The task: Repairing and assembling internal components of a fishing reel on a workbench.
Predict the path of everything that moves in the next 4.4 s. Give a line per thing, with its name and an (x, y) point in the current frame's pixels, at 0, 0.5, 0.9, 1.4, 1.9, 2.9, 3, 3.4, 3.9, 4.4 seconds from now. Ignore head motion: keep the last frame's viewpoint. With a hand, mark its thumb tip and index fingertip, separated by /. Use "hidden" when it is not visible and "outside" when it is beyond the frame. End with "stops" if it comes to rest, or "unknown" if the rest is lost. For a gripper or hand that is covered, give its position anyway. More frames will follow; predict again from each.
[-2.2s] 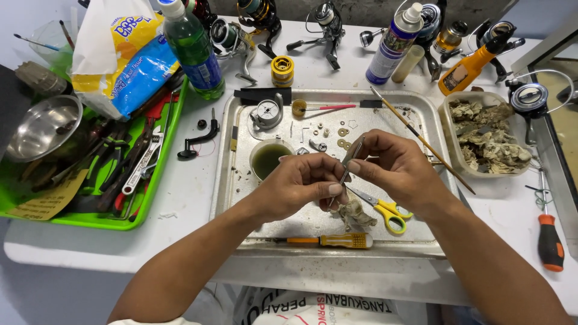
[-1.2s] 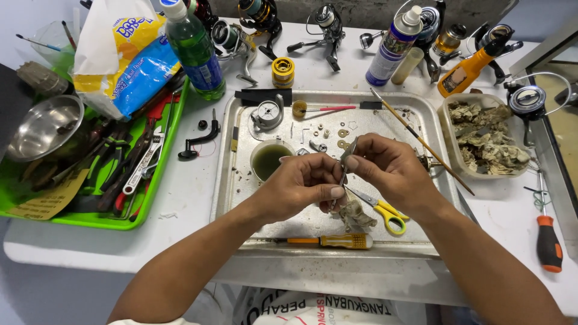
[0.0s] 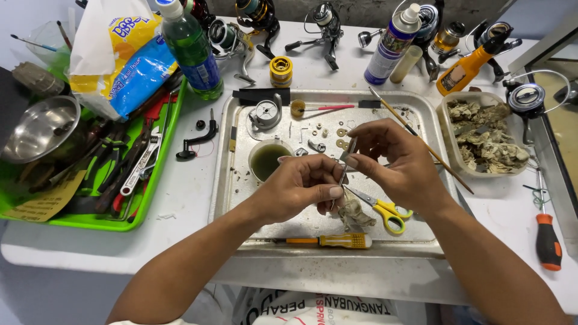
thin metal reel shaft: (343, 173) (344, 176) (344, 176) (343, 178) (343, 181) (345, 176) (345, 174) (343, 178) (345, 182) (348, 188)
small gray sandpaper piece: (348, 155) (349, 153) (347, 158) (346, 161) (351, 158) (350, 168) (346, 168) (348, 168) (345, 171) (353, 174)
left hand: (342, 193)/(345, 182) (342, 195)/(346, 184) (341, 196)/(345, 185) (342, 192)/(346, 186) (341, 194)/(348, 188) (343, 192)/(346, 184) (342, 192)/(345, 185) (342, 192)/(343, 186) (345, 198)/(346, 192) (347, 202)/(348, 198)
right hand: (349, 158)/(351, 133) (352, 157)/(350, 138) (352, 161)/(354, 139) (350, 164)/(355, 141) (351, 169)/(356, 145) (346, 174)/(349, 156) (338, 178)/(342, 168) (346, 171)/(350, 175) (346, 179)/(352, 180) (350, 179)/(353, 182)

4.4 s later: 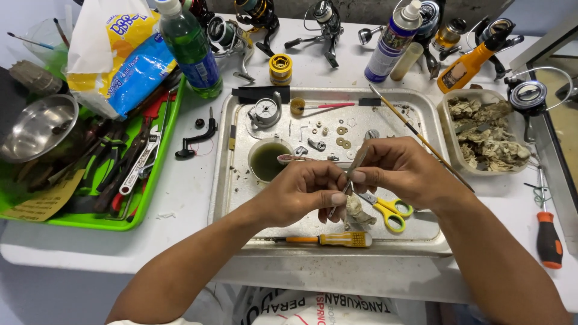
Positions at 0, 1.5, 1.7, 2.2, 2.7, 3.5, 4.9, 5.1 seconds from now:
thin metal reel shaft: (348, 186) (343, 177) (344, 172) (341, 164) (343, 169) (342, 174) (339, 160) (343, 164)
small gray sandpaper piece: (352, 172) (345, 168) (347, 157) (345, 169) (348, 164) (348, 161) (361, 155) (344, 171)
left hand: (346, 200)/(348, 195) (345, 192)/(346, 184) (341, 187)/(344, 179) (340, 180)/(342, 171) (342, 186)/(344, 179) (341, 189)/(344, 184) (338, 179)/(339, 173) (341, 183)/(342, 175)
right hand: (350, 176)/(352, 180) (341, 174)/(344, 174) (350, 162)/(347, 167) (348, 171)/(346, 170) (348, 161)/(350, 164) (347, 163)/(349, 161) (364, 159)/(357, 148) (349, 175)/(349, 166)

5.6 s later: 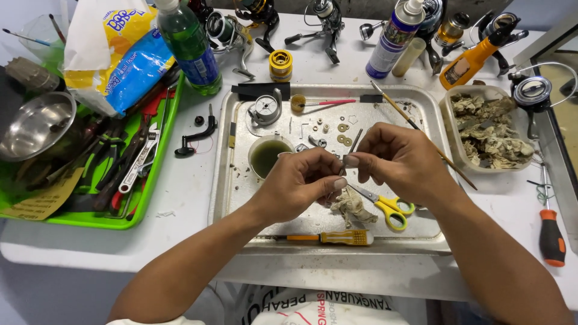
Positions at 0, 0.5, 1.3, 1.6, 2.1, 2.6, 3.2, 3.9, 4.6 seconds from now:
left hand: (343, 184)/(343, 176) (344, 184)/(341, 176) (346, 186)/(342, 177) (345, 187)/(343, 180) (345, 188)/(347, 181) (337, 181)/(341, 178) (328, 174)/(333, 172) (329, 167)/(329, 169) (326, 164)/(328, 166)
right hand: (349, 161)/(358, 160) (349, 159)/(356, 160) (342, 162)/(346, 157) (342, 164)/(346, 159) (345, 157)/(349, 157) (357, 168)/(359, 163) (353, 169)/(357, 172) stops

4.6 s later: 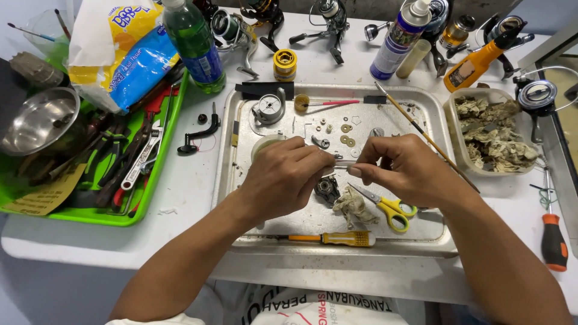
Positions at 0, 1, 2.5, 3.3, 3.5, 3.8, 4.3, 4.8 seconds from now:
right hand: (353, 172)/(362, 177) (354, 171)/(364, 178) (350, 170)/(365, 177) (352, 170)/(369, 177) (356, 171)/(369, 178) (345, 173)/(368, 180) (348, 163)/(372, 167) (347, 165)/(373, 168)

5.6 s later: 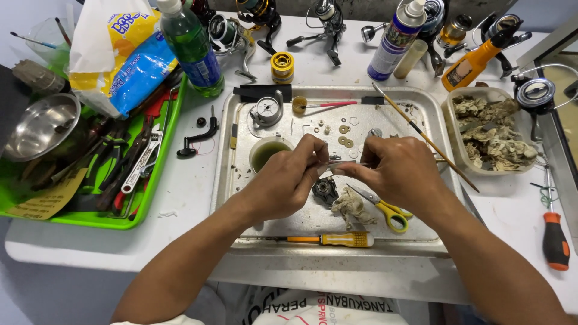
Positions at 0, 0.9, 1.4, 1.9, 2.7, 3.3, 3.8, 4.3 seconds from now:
thin metal reel shaft: (330, 166) (329, 165) (333, 163) (331, 168) (335, 168) (334, 169) (333, 172) (341, 165)
small gray sandpaper piece: (336, 168) (339, 167) (347, 164) (342, 170) (349, 166) (346, 167) (344, 171) (360, 166)
right hand: (339, 169)/(370, 169) (341, 169)/(372, 166) (351, 163)/(374, 167) (342, 170)/(373, 171) (348, 169)/(375, 166) (347, 168)/(372, 167) (345, 171)/(376, 169) (361, 166)/(386, 167)

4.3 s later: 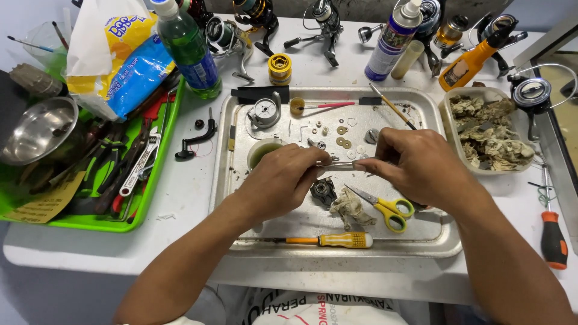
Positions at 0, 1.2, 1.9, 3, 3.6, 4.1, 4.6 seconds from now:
small gray sandpaper piece: (358, 166) (349, 164) (345, 164) (340, 167) (345, 168) (347, 164) (341, 167)
left hand: (320, 171)/(328, 161) (320, 169)/(323, 170) (320, 166)/(318, 169) (326, 168)/(324, 169) stops
right hand: (359, 165)/(383, 167) (348, 164)/(375, 162) (345, 162)/(373, 162) (341, 166)/(374, 167) (347, 164)/(377, 165) (348, 163)/(375, 161) (341, 166)/(375, 163)

